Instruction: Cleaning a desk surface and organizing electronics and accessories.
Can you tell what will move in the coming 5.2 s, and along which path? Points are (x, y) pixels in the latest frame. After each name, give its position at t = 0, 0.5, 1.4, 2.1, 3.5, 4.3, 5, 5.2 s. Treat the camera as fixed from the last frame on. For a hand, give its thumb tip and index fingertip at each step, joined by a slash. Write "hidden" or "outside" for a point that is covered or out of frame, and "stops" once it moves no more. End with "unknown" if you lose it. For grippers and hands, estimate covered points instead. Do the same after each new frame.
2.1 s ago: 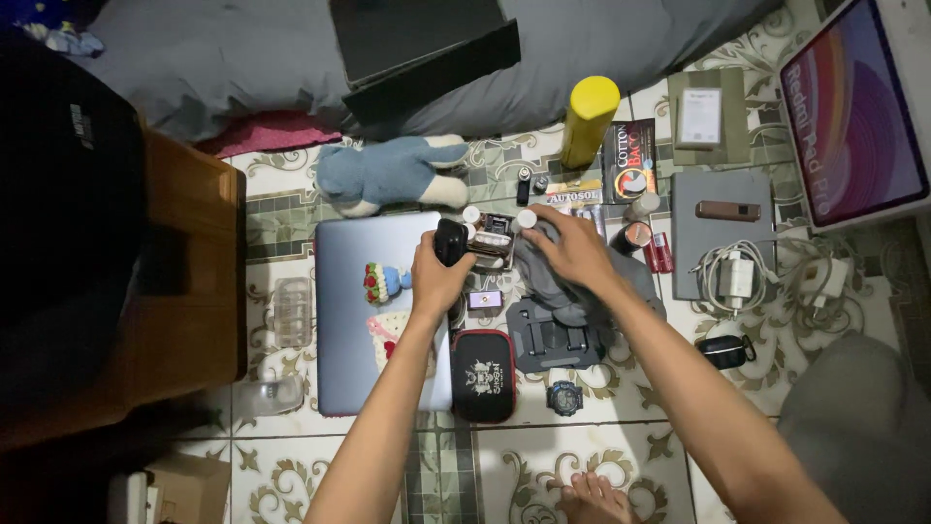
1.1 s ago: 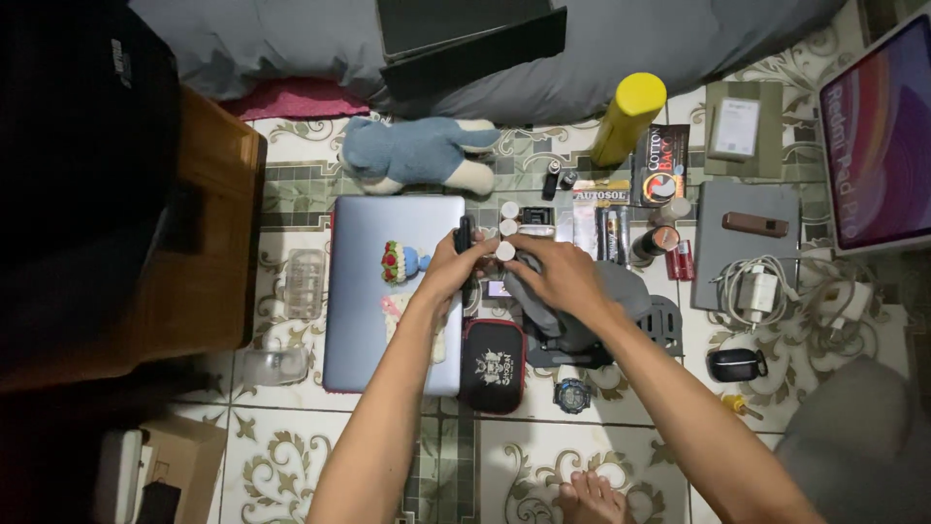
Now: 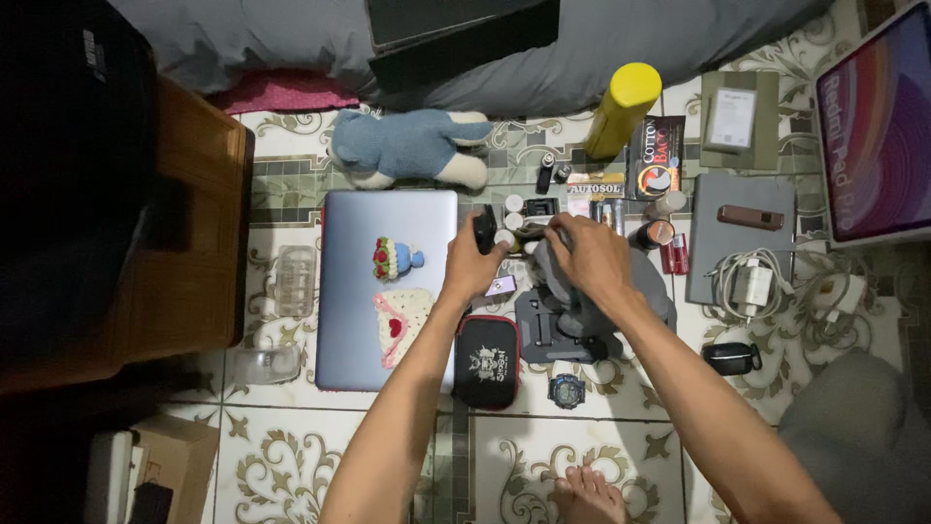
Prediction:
gray cleaning cloth: (579, 298) (572, 291) (581, 287) (600, 406) outside outside outside outside
black folding phone stand: (484, 229) (472, 227) (493, 215) (491, 123) hidden hidden hidden hidden
left hand: (506, 243)/(483, 216) (503, 241)/(488, 227) (514, 228)/(483, 203) (517, 130)/(476, 107) outside outside outside outside
right hand: (548, 234)/(553, 226) (553, 227)/(558, 221) (558, 234)/(572, 199) (594, 380)/(591, 351) outside outside outside outside

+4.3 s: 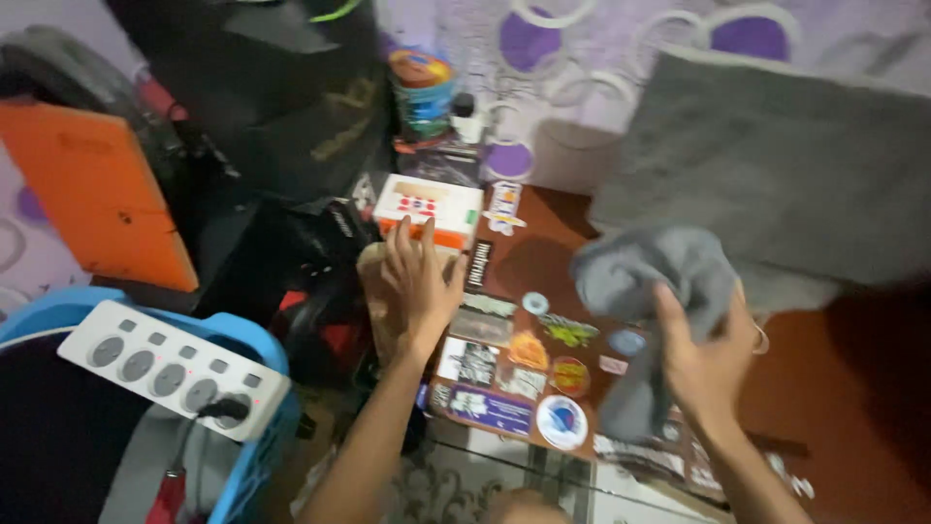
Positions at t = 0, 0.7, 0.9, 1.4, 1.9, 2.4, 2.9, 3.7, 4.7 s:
gray cleaning cloth: (652, 298) (466, 180) (484, 195) (477, 197) (488, 199) (492, 225) (477, 200) (571, 238) (643, 418)
left hand: (465, 260)/(435, 224) (454, 247)/(412, 213) (458, 250)/(419, 214) (457, 251)/(415, 217) (461, 251)/(419, 216) (457, 256)/(421, 218) (454, 259)/(418, 219) (459, 260)/(423, 223) (454, 263)/(427, 224)
right hand: (658, 291)/(680, 270) (416, 210)/(404, 188) (439, 218)/(433, 191) (407, 206)/(406, 181) (432, 205)/(443, 179) (439, 193)/(451, 177) (406, 208)/(402, 194) (533, 183)/(547, 154) (554, 411)/(555, 370)

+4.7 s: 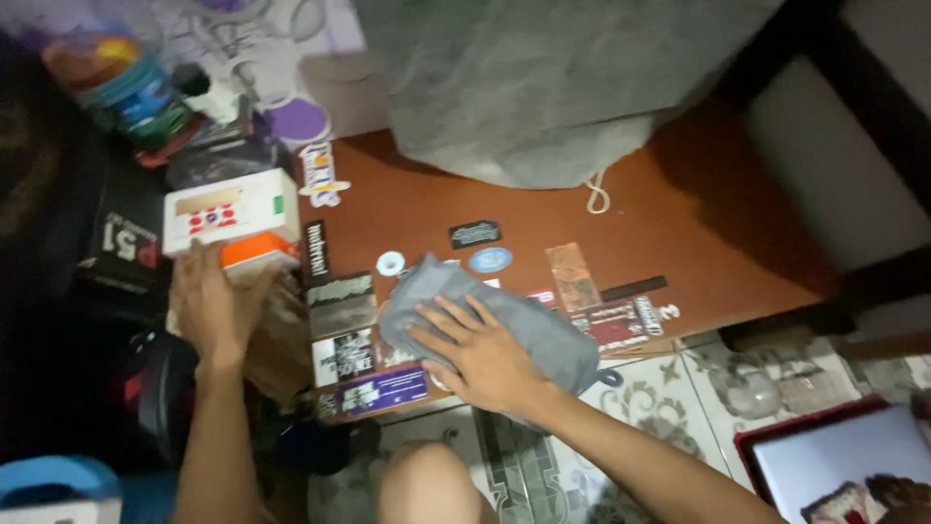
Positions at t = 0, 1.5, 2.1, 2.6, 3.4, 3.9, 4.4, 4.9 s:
gray cleaning cloth: (495, 332) outside outside outside outside stops
left hand: (274, 269)/(218, 244) outside outside outside outside outside outside outside
right hand: (426, 366)/(412, 327) outside/(918, 365) outside outside outside outside outside outside

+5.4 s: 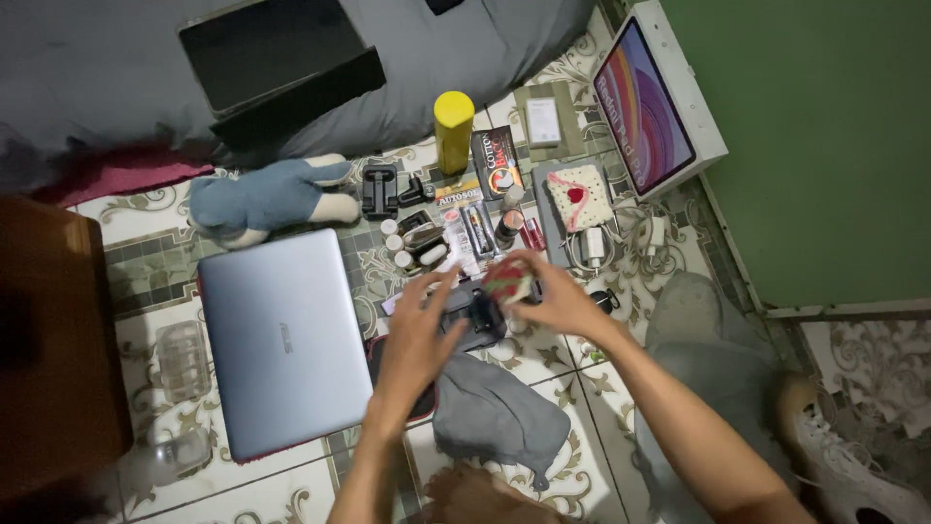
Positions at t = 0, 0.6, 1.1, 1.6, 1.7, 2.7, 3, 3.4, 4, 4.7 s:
gray cleaning cloth: (498, 415) (498, 415) (498, 415) (509, 440) (485, 429) (331, 301) (300, 316) (315, 420) (345, 316) (362, 383)
small crochet flower bouquet: (509, 282) (583, 284) (565, 280) stops
left hand: (459, 327)/(453, 272) (374, 365)/(360, 336) (312, 399)/(291, 382) (308, 409)/(268, 389) (310, 409)/(269, 390) (302, 415)/(253, 405) (288, 422)/(246, 412) (243, 445)/(222, 428) (262, 451)/(244, 438) (257, 459)/(232, 465)
right hand: (505, 310)/(508, 256) (574, 305)/(589, 266) (530, 369)/(535, 332) (487, 443)/(490, 425) (457, 418)/(458, 394) (264, 326)/(268, 270) (250, 330)/(237, 287) (282, 453)/(248, 413) (294, 331)/(287, 282) (320, 413)/(294, 368)

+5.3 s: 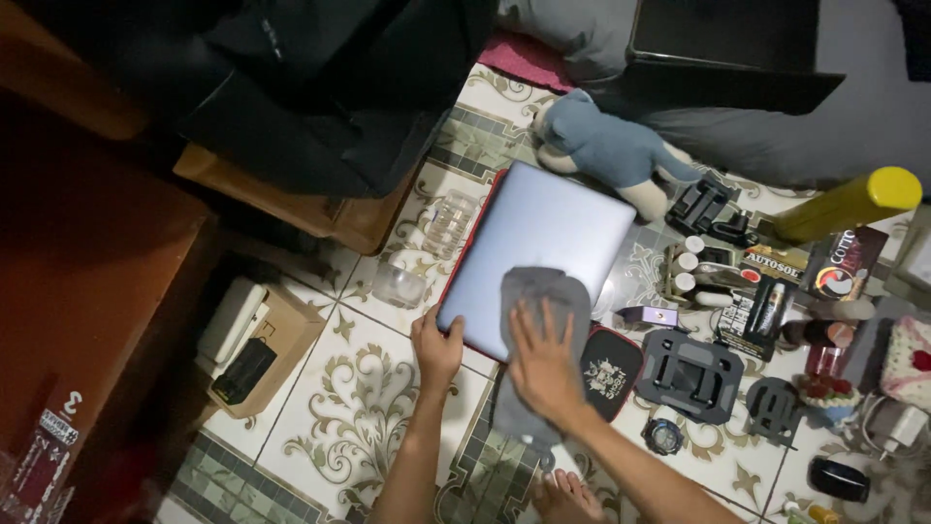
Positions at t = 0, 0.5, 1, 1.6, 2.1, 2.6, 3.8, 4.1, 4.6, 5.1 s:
gray cleaning cloth: (541, 349) (514, 472) (526, 468) (526, 468) (526, 468) (526, 468) (526, 468) (526, 468) hidden hidden
silver-blue laptop: (535, 265) (535, 265) (535, 265) (539, 269) (547, 272) (561, 270) (571, 309) (525, 349) (308, 378) (94, 483)
red-edged black mouse pad: (471, 243) (471, 243) (471, 243) (471, 243) (478, 229) (488, 210) (514, 287) (483, 381) (112, 434) outside
left hand: (460, 319)/(437, 304) (463, 318)/(435, 306) (478, 299)/(443, 281) (481, 270)/(446, 264) (489, 257)/(450, 260) (504, 250)/(476, 248) (525, 432)/(477, 388) outside/(390, 476) outside outside
right hand: (515, 357)/(516, 311) (552, 457)/(522, 437) (547, 332)/(566, 300) (574, 290)/(600, 277) (595, 282)/(594, 276) (600, 282)/(598, 287) (578, 324)/(529, 307) (516, 363)/(470, 336) (340, 484)/(347, 389) outside/(51, 485)

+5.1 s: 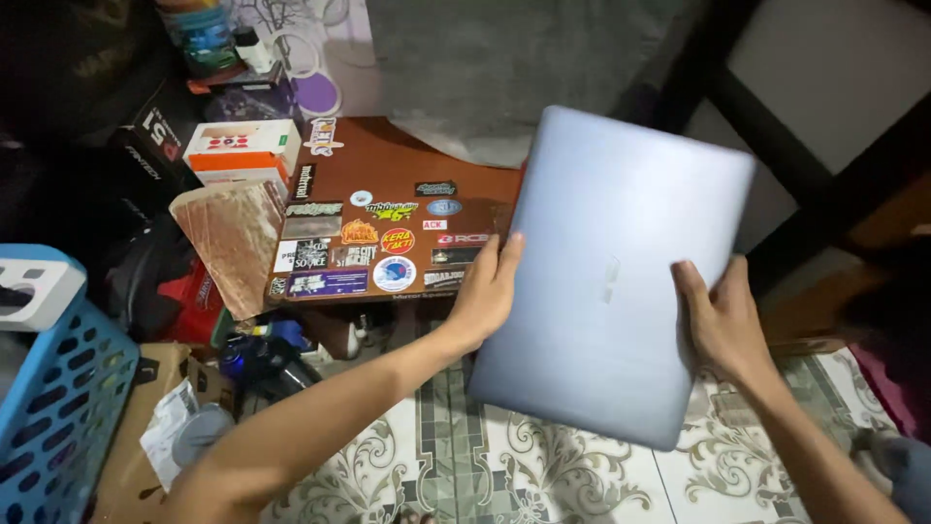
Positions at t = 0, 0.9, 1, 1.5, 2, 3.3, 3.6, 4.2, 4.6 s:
silver-blue laptop: (614, 277) (652, 214) (649, 213) (641, 202) (631, 187) (629, 191) (626, 189) (648, 186) (648, 186)
red-edged black mouse pad: (521, 182) (573, 247) (573, 250) (571, 220) (567, 223) (558, 181) (557, 180) (582, 215) hidden
left hand: (520, 238)/(503, 235) (586, 194)/(571, 206) (586, 192)/(571, 206) (593, 189)/(577, 214) (585, 184)/(563, 198) (585, 186)/(563, 198) (585, 185)/(563, 195) (578, 182)/(570, 171) (587, 186)/(581, 183)
right hand: (684, 263)/(709, 274) (688, 180)/(705, 194) (683, 179)/(696, 200) (674, 170)/(685, 189) (662, 163)/(675, 170) (663, 168)/(673, 170) (662, 169)/(675, 174) (595, 179)/(609, 153) (615, 294)/(618, 249)

